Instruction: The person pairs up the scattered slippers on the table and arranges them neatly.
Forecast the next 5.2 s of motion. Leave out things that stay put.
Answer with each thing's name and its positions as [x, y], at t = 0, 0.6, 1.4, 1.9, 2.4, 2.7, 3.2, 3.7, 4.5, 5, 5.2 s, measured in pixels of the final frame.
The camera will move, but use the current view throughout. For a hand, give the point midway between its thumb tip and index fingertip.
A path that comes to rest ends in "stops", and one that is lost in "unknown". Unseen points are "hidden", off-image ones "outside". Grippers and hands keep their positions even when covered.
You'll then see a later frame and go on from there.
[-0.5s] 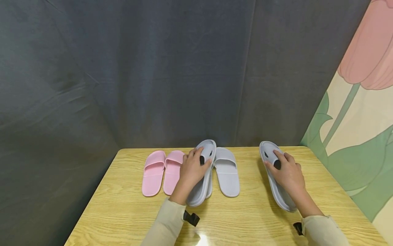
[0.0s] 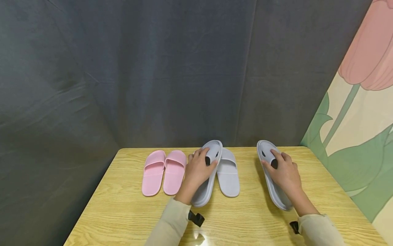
gray thick-soled slipper: [207, 174] [211, 173] [216, 173] [220, 172] [224, 171] [227, 171] [230, 170] [232, 169] [235, 168] [239, 167] [240, 167]
gray thick-soled slipper: [274, 175] [272, 174] [270, 173] [270, 172] [268, 172] [267, 171] [266, 171] stops
left hand: [217, 154] [221, 153] [225, 153] [229, 152] [232, 152] [234, 151] [237, 150] [239, 150] [242, 148] [247, 148] [248, 148]
right hand: [272, 155] [270, 154] [269, 154] [268, 153] [267, 152] stops

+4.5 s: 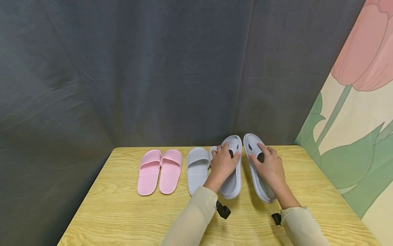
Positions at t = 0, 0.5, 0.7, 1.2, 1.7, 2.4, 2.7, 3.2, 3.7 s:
gray thick-soled slipper: [231, 167] [235, 166] [236, 166] [238, 165] [242, 165] [246, 167] [247, 167] [249, 168] [249, 170]
gray thick-soled slipper: [260, 168] [261, 167] [261, 167] [263, 166] [266, 165] [268, 166] [269, 166] stops
left hand: [238, 148] [243, 148] [244, 147] [246, 146] [249, 147] [252, 149] [254, 149] [255, 151] [255, 154]
right hand: [260, 149] [261, 149] [261, 149] [263, 149] [265, 149] [267, 150] [268, 150] [268, 152] [268, 154]

